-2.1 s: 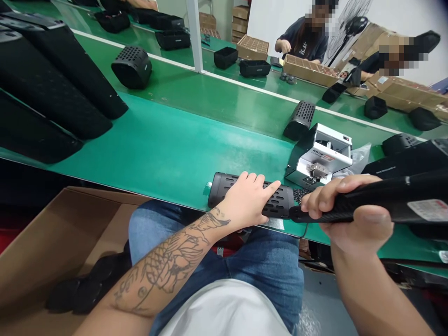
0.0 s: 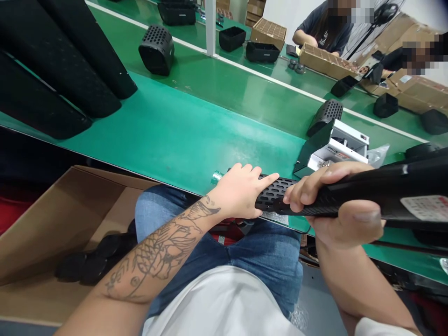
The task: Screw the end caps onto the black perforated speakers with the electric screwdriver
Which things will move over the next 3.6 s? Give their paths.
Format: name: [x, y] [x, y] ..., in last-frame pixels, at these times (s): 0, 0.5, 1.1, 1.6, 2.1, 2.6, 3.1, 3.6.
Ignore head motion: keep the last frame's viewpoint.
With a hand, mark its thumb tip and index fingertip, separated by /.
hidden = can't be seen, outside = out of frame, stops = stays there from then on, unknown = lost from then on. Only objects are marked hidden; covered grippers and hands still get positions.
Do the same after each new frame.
black electric screwdriver: [371, 194] [348, 193] [346, 199] [412, 152] [394, 199] [313, 182] [296, 176] [285, 173]
black perforated speaker: [262, 191] [258, 192] [260, 191] [272, 192] [271, 194] [262, 194] stops
left hand: [261, 210]/[275, 176] [261, 209]/[275, 176] [261, 208]/[274, 176] [271, 213]/[278, 179] [243, 216]/[246, 170] [248, 216]/[248, 174] stops
right hand: [370, 207]/[331, 183] [316, 210]/[306, 185] [316, 224]/[301, 194] [390, 144]/[389, 147] outside [282, 195]/[274, 164] [254, 184]/[257, 175] [241, 190]/[249, 199]

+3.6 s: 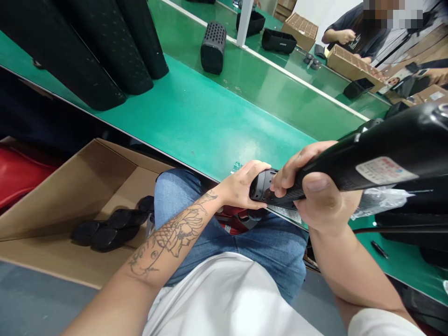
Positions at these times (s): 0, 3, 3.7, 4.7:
black electric screwdriver: [354, 163] hidden outside outside
black perforated speaker: [283, 189] [336, 95] stops
black perforated speaker: [214, 48] [294, 178] [299, 188] [300, 186]
left hand: [265, 207]/[272, 170] [241, 189]/[252, 156] [245, 198]/[258, 164] [248, 199]/[260, 164]

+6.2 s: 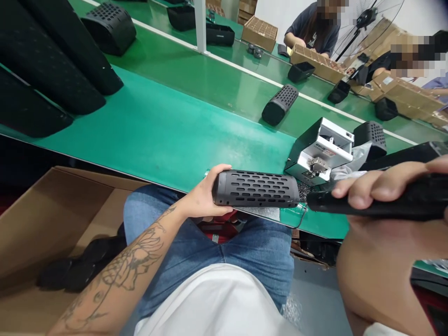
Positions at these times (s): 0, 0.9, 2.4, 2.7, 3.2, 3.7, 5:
black electric screwdriver: [385, 199] [334, 187] hidden [288, 186] [278, 172] [285, 193] [412, 217]
left hand: [229, 209]/[229, 168] [231, 211]/[232, 170] [235, 211]/[236, 168] [238, 213]/[237, 169] [239, 214]/[237, 170] [240, 213]/[236, 171] [270, 205]/[264, 171]
right hand: outside/[439, 167] [302, 195]/[298, 180] unknown

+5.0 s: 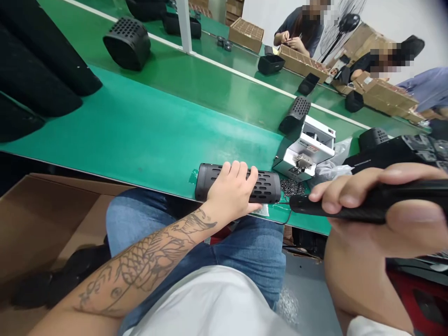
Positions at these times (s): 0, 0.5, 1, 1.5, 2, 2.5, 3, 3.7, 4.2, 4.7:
black electric screwdriver: [374, 203] [362, 188] [352, 189] [366, 169] [368, 146] [315, 184] [297, 172] [301, 189] [366, 141] [314, 187]
left hand: [258, 203]/[251, 169] [259, 203]/[252, 169] [259, 203]/[251, 168] [260, 203]/[251, 167] [235, 203]/[245, 166] [237, 204]/[243, 167] [238, 203]/[243, 169] [237, 202]/[243, 168] [242, 199]/[247, 168] [220, 208]/[211, 154]
right hand: [410, 206]/[389, 181] [328, 185]/[326, 179] [317, 190]/[314, 185] [362, 157]/[367, 146] [348, 144]/[351, 140] [291, 190]/[290, 173] [261, 183]/[267, 172] [299, 207]/[290, 172] [343, 138]/[347, 138] [361, 182]/[351, 148]

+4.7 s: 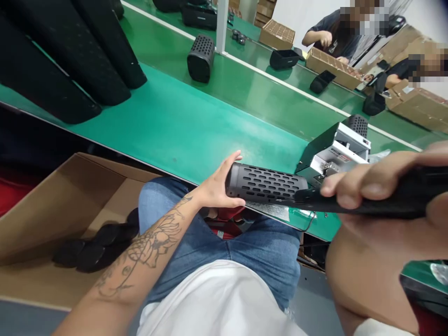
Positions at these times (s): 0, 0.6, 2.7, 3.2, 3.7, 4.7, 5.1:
black electric screwdriver: [378, 196] [297, 158] hidden hidden [423, 169] [433, 202] [417, 199]
black perforated speaker: [267, 185] [255, 187] [277, 47] [300, 105] stops
black perforated speaker: [201, 59] [201, 59] [201, 59] [222, 34] [250, 158] [267, 189] [267, 188]
left hand: [242, 205]/[239, 152] [244, 205]/[246, 163] [269, 105]/[255, 89] [228, 72]/[206, 64] [217, 172]/[221, 140] [237, 203]/[241, 163] [238, 203]/[241, 162]
right hand: outside/[427, 161] [254, 163]/[265, 158] unknown

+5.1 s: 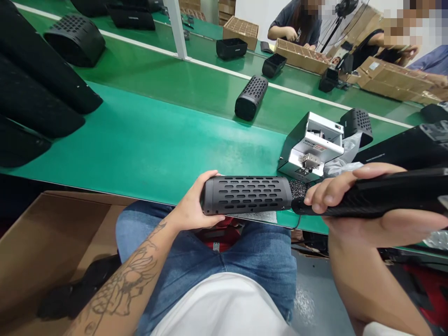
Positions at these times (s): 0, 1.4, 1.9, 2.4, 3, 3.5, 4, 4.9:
black electric screwdriver: [378, 196] [383, 134] [375, 140] [366, 203] [316, 200] [305, 195] [295, 197] [390, 133]
right hand: [447, 218]/[358, 174] [390, 116]/[362, 130] [378, 126]/[357, 137] outside/[394, 155] [360, 231]/[294, 180] [319, 215]/[283, 184] [301, 222]/[274, 189] [407, 115]/[367, 128]

